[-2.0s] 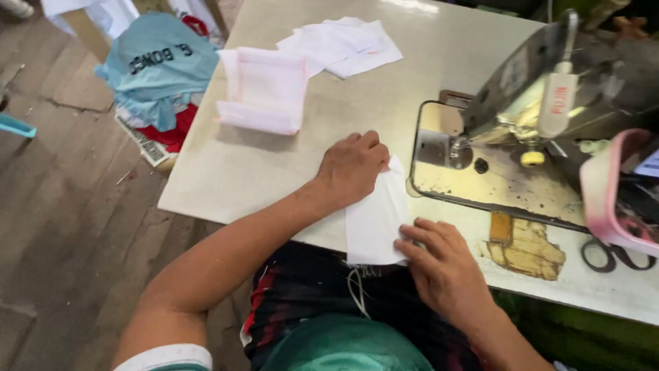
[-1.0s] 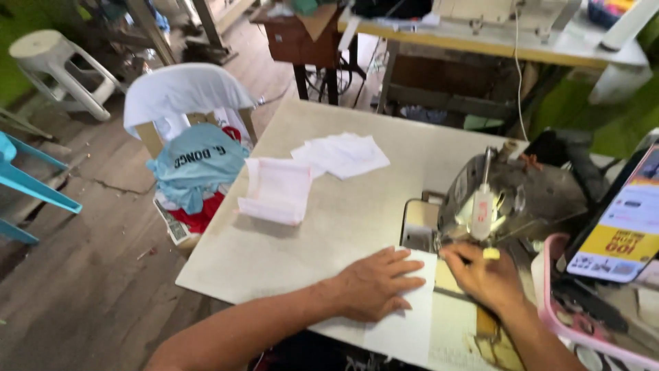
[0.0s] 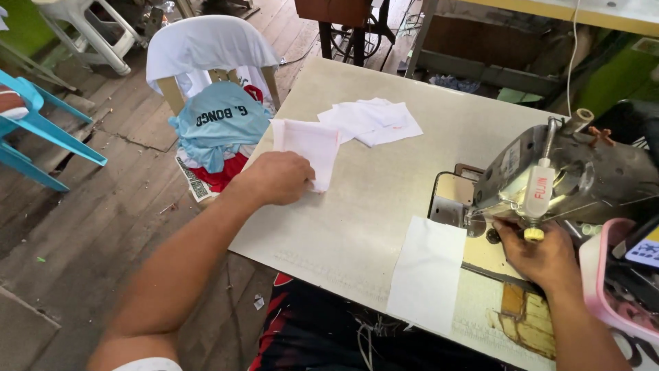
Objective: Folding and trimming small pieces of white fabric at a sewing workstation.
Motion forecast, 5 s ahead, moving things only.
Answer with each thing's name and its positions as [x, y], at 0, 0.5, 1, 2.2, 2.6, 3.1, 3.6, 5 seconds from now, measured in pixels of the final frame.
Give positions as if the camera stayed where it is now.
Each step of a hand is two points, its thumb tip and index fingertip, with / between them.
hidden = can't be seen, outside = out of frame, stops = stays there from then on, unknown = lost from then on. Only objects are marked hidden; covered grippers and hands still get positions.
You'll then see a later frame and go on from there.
white fabric piece with orange edge marks: [311, 150] [306, 161] [340, 197] [428, 271] [426, 270] [426, 269] [433, 273] [433, 249]
left hand: [305, 184]/[312, 183] [301, 158]/[294, 158] [322, 169]/[341, 177] [451, 233]/[449, 230] [448, 233]/[453, 221] [448, 233]/[452, 222] [447, 265]/[460, 241] [453, 245]/[465, 222]
right hand: [496, 229]/[510, 225] [500, 236]/[512, 255] [466, 272]/[464, 257] [463, 306]/[450, 291] [461, 306]/[446, 290] [459, 308]/[444, 289] [494, 259]/[490, 249] [498, 220]/[516, 212]

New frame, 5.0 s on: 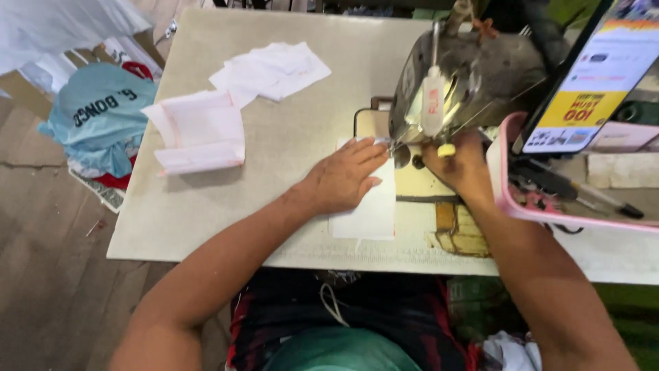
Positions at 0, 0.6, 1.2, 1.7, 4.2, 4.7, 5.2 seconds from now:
white fabric piece with orange edge marks: [366, 192] [367, 192] [362, 189] [363, 190] [333, 161] [340, 175] [344, 174]
left hand: [382, 182]/[390, 156] [371, 195]/[385, 171] [371, 228]/[387, 213] [376, 262]/[385, 223] [370, 177]/[377, 158] [375, 195]/[381, 165] [359, 203]/[379, 173]
right hand: [420, 145]/[435, 132] [357, 352]/[365, 333] [407, 237]/[398, 234] [401, 254]/[389, 237] unknown

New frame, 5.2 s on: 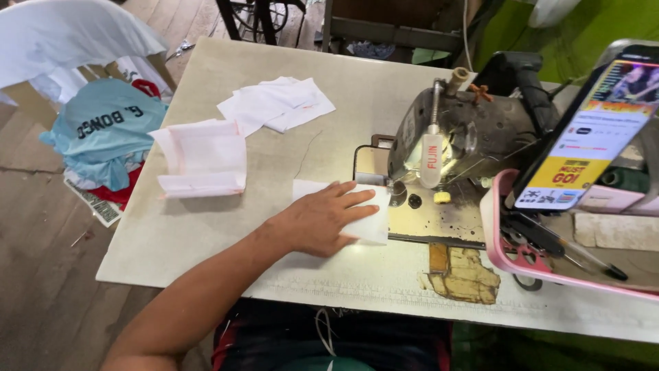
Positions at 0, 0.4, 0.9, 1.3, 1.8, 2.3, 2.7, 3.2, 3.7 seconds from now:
left hand: [354, 241]/[375, 212] [359, 211]/[375, 201] [356, 225]/[375, 205] [364, 242]/[377, 216] [367, 251]/[383, 210] [373, 254]/[384, 212] [372, 253]/[383, 210] [371, 247]/[384, 209] [367, 246]/[385, 225]

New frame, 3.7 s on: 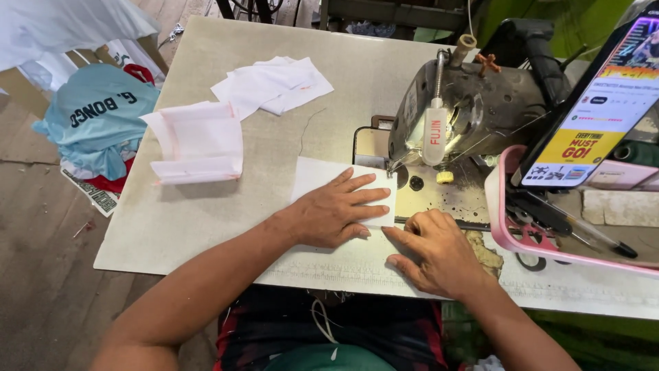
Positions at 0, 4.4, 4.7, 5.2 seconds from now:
white fabric piece with orange edge marks: [344, 192] [358, 216] stops
left hand: [370, 231]/[388, 209] [369, 208]/[381, 182] [368, 209]/[383, 183] [370, 220]/[384, 186]
right hand: [389, 258]/[386, 232] [565, 311]/[557, 307] [404, 265]/[387, 254] [388, 277]/[381, 251]

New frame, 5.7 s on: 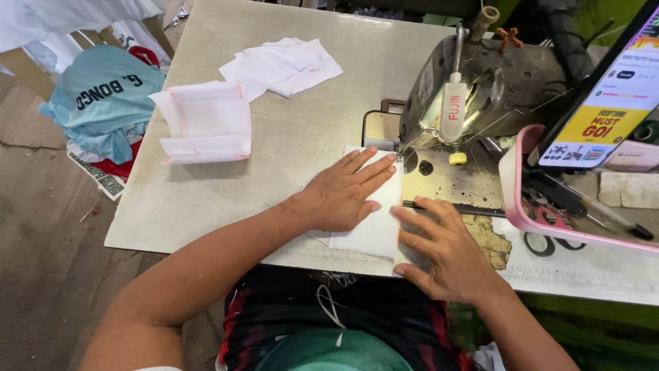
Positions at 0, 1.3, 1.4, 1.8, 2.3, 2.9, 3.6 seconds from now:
white fabric piece with orange edge marks: [369, 203] [372, 173] [373, 174] [371, 175] [368, 160] [371, 147] [370, 147]
left hand: [379, 205]/[394, 171] [366, 204]/[377, 170] [364, 206]/[375, 173] [356, 213]/[382, 199] [353, 193]/[381, 180] [357, 182]/[382, 170] [345, 184]/[386, 190]
right hand: [391, 269]/[389, 235] [401, 262]/[398, 219] [404, 264]/[398, 219] [401, 261]/[396, 224] [407, 249]/[397, 206] [406, 232]/[399, 193] [402, 237]/[397, 194]

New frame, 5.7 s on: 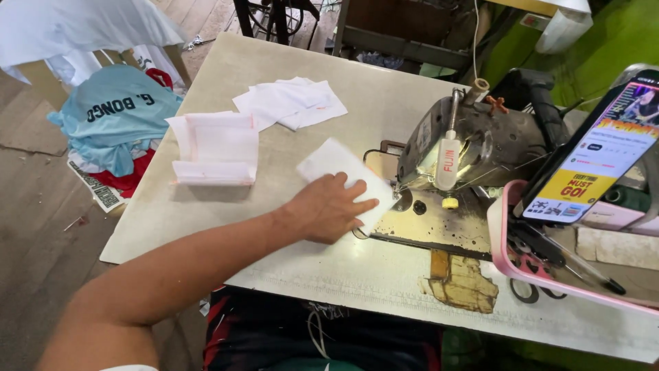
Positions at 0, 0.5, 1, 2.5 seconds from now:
white fabric piece with orange edge marks: [346, 187] [348, 207] [353, 207] [354, 211]
left hand: [363, 223]/[374, 203] [375, 225]/[391, 212] [371, 239]/[391, 217] [367, 265]/[391, 238]

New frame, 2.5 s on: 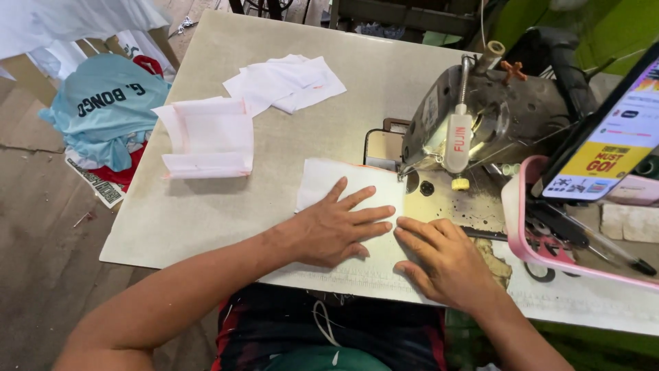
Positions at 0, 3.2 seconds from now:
white fabric piece with orange edge marks: [350, 201] [274, 161]
left hand: [367, 255]/[390, 227] [332, 165]/[307, 132]
right hand: [394, 268]/[395, 231] [591, 293]/[591, 279]

